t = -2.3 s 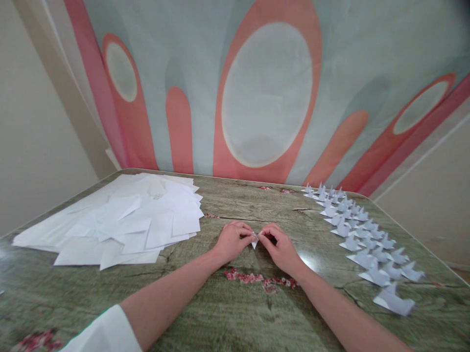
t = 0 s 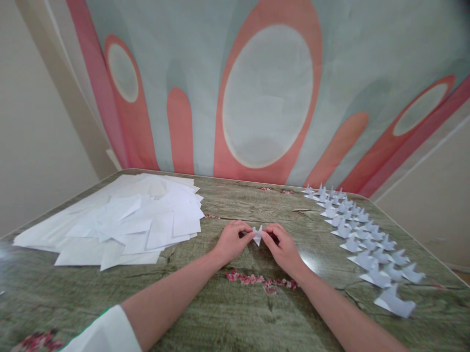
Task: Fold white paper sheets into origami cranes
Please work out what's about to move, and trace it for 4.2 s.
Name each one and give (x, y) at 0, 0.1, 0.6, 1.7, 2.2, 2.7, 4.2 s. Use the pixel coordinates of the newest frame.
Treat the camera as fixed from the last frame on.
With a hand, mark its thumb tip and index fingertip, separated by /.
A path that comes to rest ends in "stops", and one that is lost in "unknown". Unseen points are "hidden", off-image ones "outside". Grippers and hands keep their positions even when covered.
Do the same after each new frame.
white origami crane: (258, 237) (258, 238) (258, 236) (259, 238) (258, 237) (257, 234) (270, 224)
left hand: (255, 234)/(254, 238) (256, 235)/(256, 239) (255, 235)/(254, 239) (257, 247)/(254, 239) (251, 239)/(254, 237) (248, 236)/(252, 236) (247, 238)/(253, 238)
right hand: (265, 235)/(263, 238) (263, 236)/(264, 241) (265, 234)/(263, 238) (266, 242)/(263, 242) (266, 242)/(263, 239) (260, 239)/(263, 239) (276, 227)/(276, 230)

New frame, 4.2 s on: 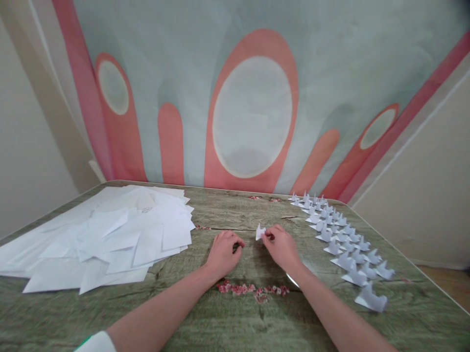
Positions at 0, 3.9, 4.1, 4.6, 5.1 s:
small white paper square: hidden (218, 230) (238, 236) (248, 255) (246, 251)
left hand: (238, 248)/(244, 248) (212, 246)/(212, 232) (234, 244)/(235, 231) (241, 263)/(243, 264) (242, 252)/(245, 244)
right hand: (266, 235)/(266, 239) (224, 236)/(221, 242) (248, 240)/(241, 240) (258, 266)/(251, 263) (255, 251)/(256, 258)

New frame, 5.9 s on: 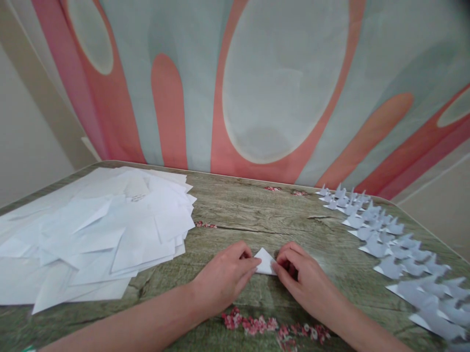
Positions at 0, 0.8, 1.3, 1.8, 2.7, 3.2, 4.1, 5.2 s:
left hand: (254, 271)/(264, 269) (254, 271)/(263, 268) (255, 269)/(262, 267) (255, 272)/(263, 267) (253, 271)/(263, 266) (252, 270)/(263, 267) (258, 281)/(264, 267) (266, 294)/(267, 264)
right hand: (278, 264)/(280, 272) (277, 265)/(267, 263) (274, 271)/(262, 263) (274, 273)/(261, 262) (275, 270)/(264, 257) (274, 270)/(266, 259) (274, 270)/(266, 259) (280, 286)/(265, 266)

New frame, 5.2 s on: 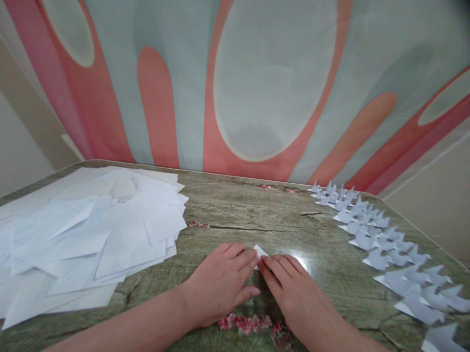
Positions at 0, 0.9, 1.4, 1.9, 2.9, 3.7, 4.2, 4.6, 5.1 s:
small white paper square: (259, 255) (257, 257) (257, 259) (257, 260) (252, 235) (257, 245) (255, 238) stops
left hand: (259, 293)/(261, 263) (260, 300)/(266, 270) (255, 299)/(252, 270) (249, 296)/(241, 276) (245, 246)/(252, 235) (247, 250)/(251, 247) (251, 249)/(251, 248) (249, 245)/(250, 249) (251, 252)/(254, 255)
right hand: (274, 284)/(258, 265) (287, 285)/(270, 268) (285, 288)/(272, 278) (286, 278)/(276, 277) (266, 245)/(262, 246) (271, 248)/(257, 242) (266, 249)/(259, 250) (269, 239)/(265, 246) (264, 257)/(258, 257)

